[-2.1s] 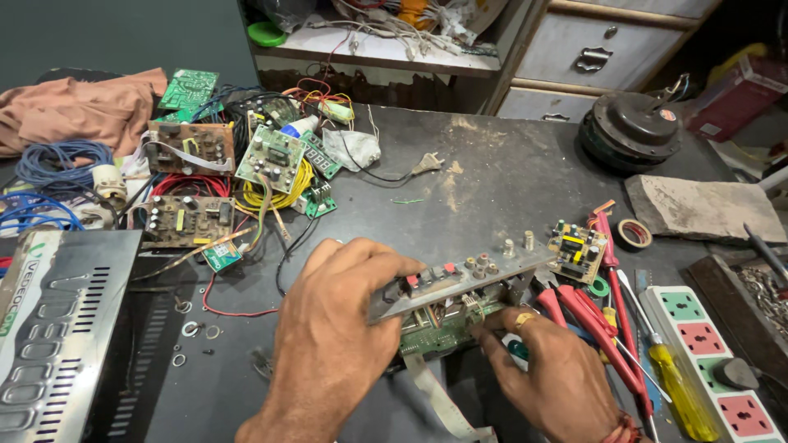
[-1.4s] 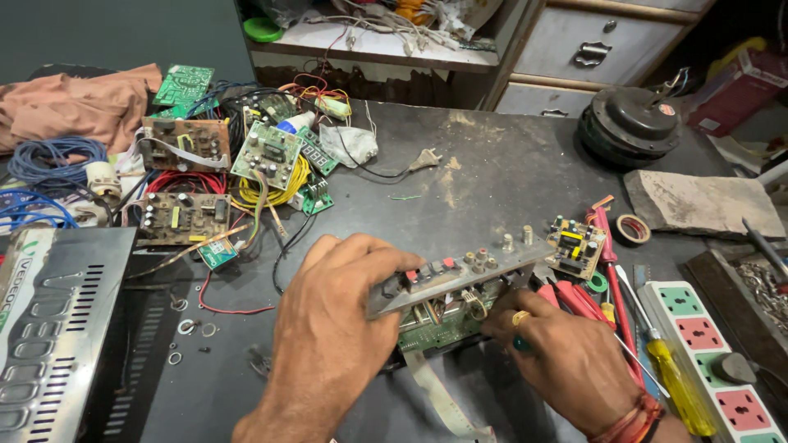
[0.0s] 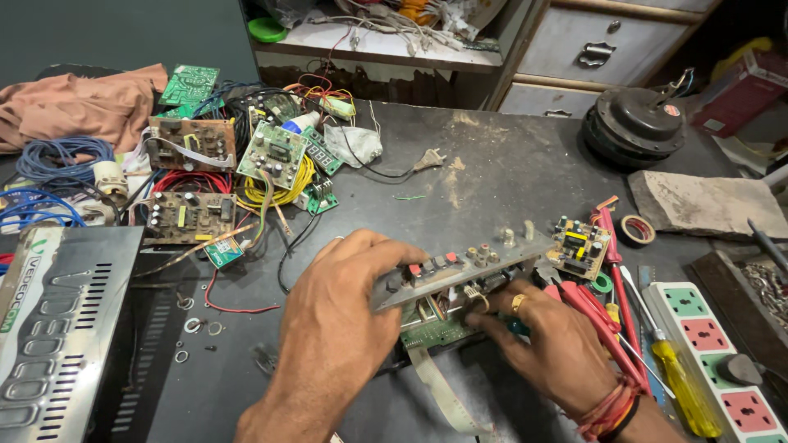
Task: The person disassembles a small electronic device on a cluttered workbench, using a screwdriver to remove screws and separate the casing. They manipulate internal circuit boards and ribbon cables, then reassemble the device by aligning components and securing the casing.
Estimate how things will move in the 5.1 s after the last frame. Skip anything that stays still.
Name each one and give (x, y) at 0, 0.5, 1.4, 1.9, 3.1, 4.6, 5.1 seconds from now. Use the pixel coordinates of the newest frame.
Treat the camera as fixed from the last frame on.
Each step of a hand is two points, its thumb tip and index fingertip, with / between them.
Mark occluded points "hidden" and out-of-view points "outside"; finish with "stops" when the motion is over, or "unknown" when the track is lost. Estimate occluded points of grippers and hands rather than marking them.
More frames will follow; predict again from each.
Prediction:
open metal device chassis with black front panel: (453, 298) (453, 297) (456, 299) (449, 296) (425, 285) (401, 291) (394, 291)
green-handled screwdriver: (518, 330) (507, 344) (477, 373) (461, 402) (435, 409) (564, 310) (538, 308)
left hand: (398, 302)/(416, 259) (393, 301)/(416, 257) (392, 301)/(412, 258) (385, 297)/(400, 252) (426, 299)/(420, 266) (438, 333)/(430, 338) (440, 329)/(428, 337)
right hand: (480, 329)/(477, 310) (465, 338)/(495, 307) (430, 356)/(427, 365) (426, 374)/(438, 359) (420, 385)/(419, 342) (519, 288)/(524, 290) (494, 295)/(508, 311)

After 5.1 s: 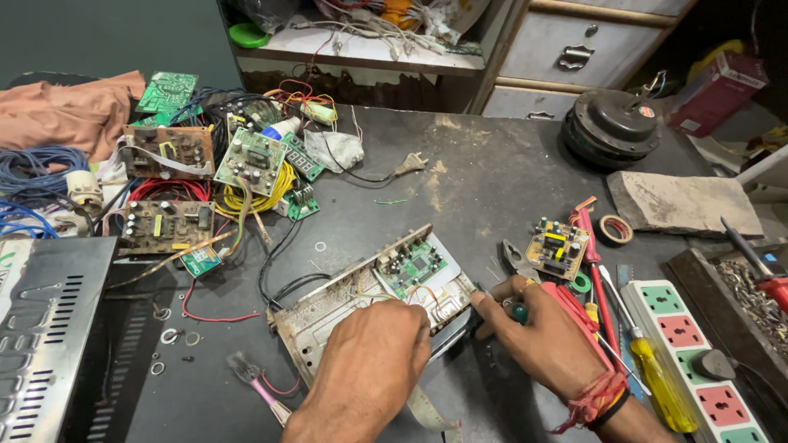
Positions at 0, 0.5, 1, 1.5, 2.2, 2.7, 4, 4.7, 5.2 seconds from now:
open metal device chassis with black front panel: (376, 299) (380, 294) (390, 288) (378, 299) (373, 306) (378, 311) (428, 359) (409, 322) (401, 307)
green-handled screwdriver: (518, 313) (533, 315) (553, 296) (533, 307) (521, 310) (533, 308) hidden (507, 307) (510, 311)
left hand: (421, 336)/(409, 344) (412, 324)/(412, 320) (410, 302)/(401, 298) (410, 335)/(411, 322) (417, 347)/(415, 349) (424, 359)/(426, 353) (353, 234)/(341, 271) (377, 388)/(378, 322) (368, 318)/(358, 286)
right hand: (475, 300)/(489, 316) (501, 315)/(499, 303) (509, 288)/(495, 283) (487, 297)/(488, 313) (482, 303)/(489, 317) (489, 301)/(491, 305) (479, 336)/(460, 295) (483, 312)/(486, 307) (471, 300)/(473, 298)

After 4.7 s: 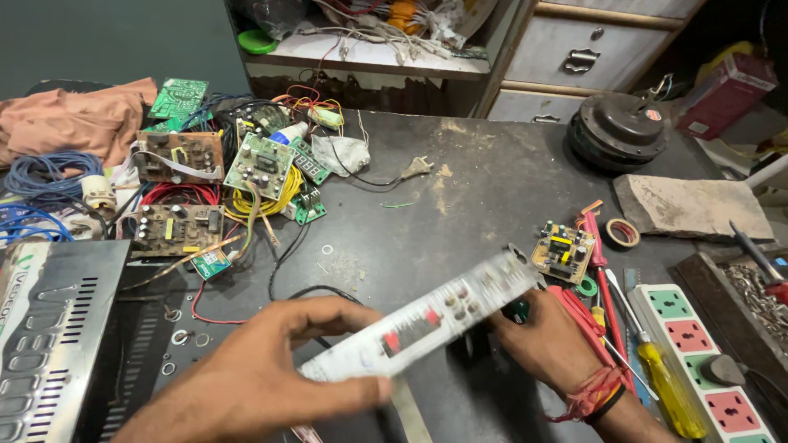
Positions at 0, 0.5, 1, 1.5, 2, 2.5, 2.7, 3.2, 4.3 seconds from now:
open metal device chassis with black front panel: (419, 325) (411, 310) (411, 307) (416, 305) (420, 301) (411, 302) (392, 310) (376, 317) (381, 300)
green-handled screwdriver: (517, 310) (520, 314) (503, 354) (471, 363) (466, 379) (482, 362) (483, 356) (493, 356) (521, 341)
left hand: (388, 388)/(388, 324) (379, 320)/(369, 288) (373, 315)/(362, 281) (383, 320)/(370, 278) (364, 320)/(365, 280) (364, 307)/(364, 268) (344, 302)/(346, 274) (331, 311)/(326, 255) (309, 258)/(320, 252)
right hand: (492, 315)/(496, 310) (481, 303)/(483, 301) (456, 352)/(455, 324) (451, 357)/(438, 326) (473, 372)/(436, 325) (471, 357)/(448, 315) (457, 350)/(445, 312) (453, 349)/(438, 313) (462, 378)/(447, 335)

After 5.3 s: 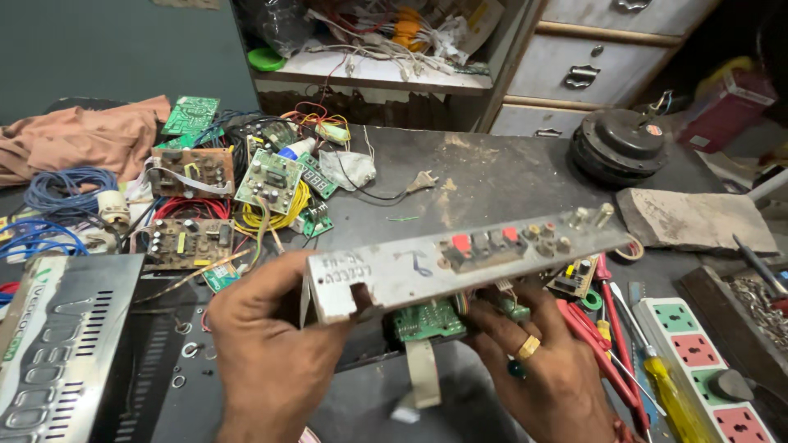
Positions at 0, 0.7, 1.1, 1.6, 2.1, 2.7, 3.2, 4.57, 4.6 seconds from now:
open metal device chassis with black front panel: (443, 285) (435, 288) (438, 283) (440, 293) (438, 292) (447, 293) (444, 298) (410, 303) (407, 305)
green-handled screwdriver: (516, 367) (525, 357) (550, 351) (541, 349) (523, 362) (512, 367) (521, 362) (566, 324) (566, 324)
left hand: (354, 290)/(349, 273) (352, 276)/(347, 260) (348, 276)/(345, 264) (355, 276)/(350, 276) (358, 280)/(351, 269) (364, 281)/(354, 273) (367, 284)/(357, 286) (340, 293)/(330, 263) (335, 299)/(328, 262)
right hand: (473, 343)/(473, 304) (475, 345)/(464, 305) (499, 324)/(509, 311) (487, 338)/(504, 323) (467, 363)/(459, 328) (465, 364)/(453, 316) (468, 362)/(463, 336) (545, 317)/(540, 321) (543, 324)/(539, 325)

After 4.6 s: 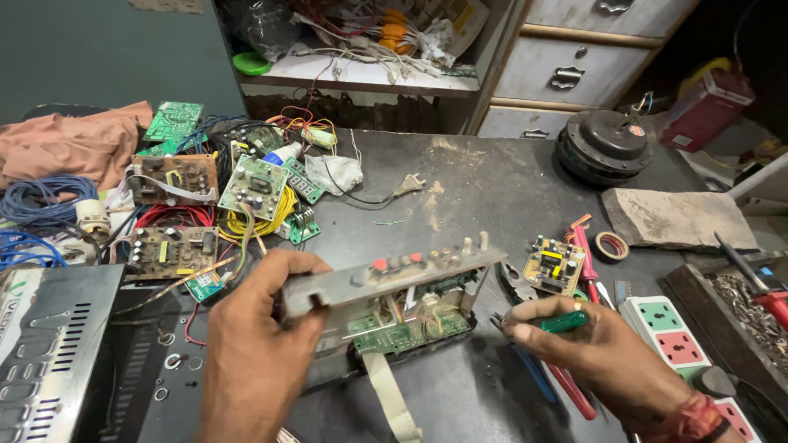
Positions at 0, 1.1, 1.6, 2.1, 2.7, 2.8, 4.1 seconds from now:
open metal device chassis with black front panel: (394, 308) (401, 315) (397, 299) (418, 270) (365, 256) (375, 255) (400, 251)
green-handled screwdriver: (554, 322) (549, 327) (526, 319) (528, 360) (522, 341) (513, 348) (520, 352)
left hand: (321, 302)/(313, 266) (323, 294)/(327, 273) (369, 300)/(324, 248) (446, 342)/(441, 275) (380, 292)/(356, 248) (391, 298)/(372, 262) (412, 310)/(393, 293)
right hand: (531, 324)/(528, 324) (545, 285)/(518, 284) (525, 287)/(501, 287) (516, 313)/(517, 289) (481, 336)/(488, 311) (476, 340)/(481, 315) (480, 334)/(465, 317)

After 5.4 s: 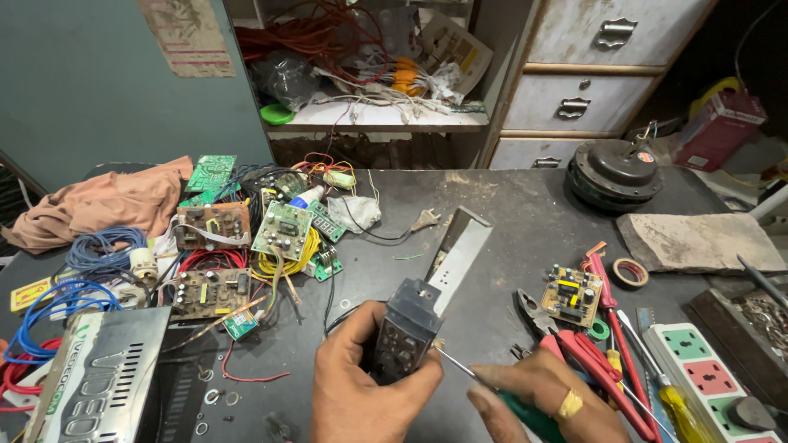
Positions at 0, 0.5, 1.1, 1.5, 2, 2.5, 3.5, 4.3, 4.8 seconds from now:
open metal device chassis with black front panel: (428, 293) (434, 297) (437, 300) (439, 304) (395, 349) (406, 352) (406, 330) (423, 336) (424, 343)
green-handled screwdriver: (520, 409) (523, 414) (531, 416) (520, 423) (511, 429) (527, 418) (552, 376) (534, 402) (519, 426)
left hand: (437, 352)/(414, 347) (442, 355)/(422, 337) (441, 357)/(424, 346) (438, 356)/(418, 327) (447, 390)/(446, 379) (461, 390)/(435, 335) (346, 301)/(333, 306) (383, 306)/(357, 312) (389, 303)/(359, 317)
right hand: (481, 389)/(484, 371) (480, 388)/(484, 370) (487, 392)/(490, 377) (541, 370)/(523, 353) (491, 440)/(483, 389) (499, 406)/(489, 372) (528, 366)/(536, 348) (499, 370)/(503, 350) (505, 371)/(498, 351)

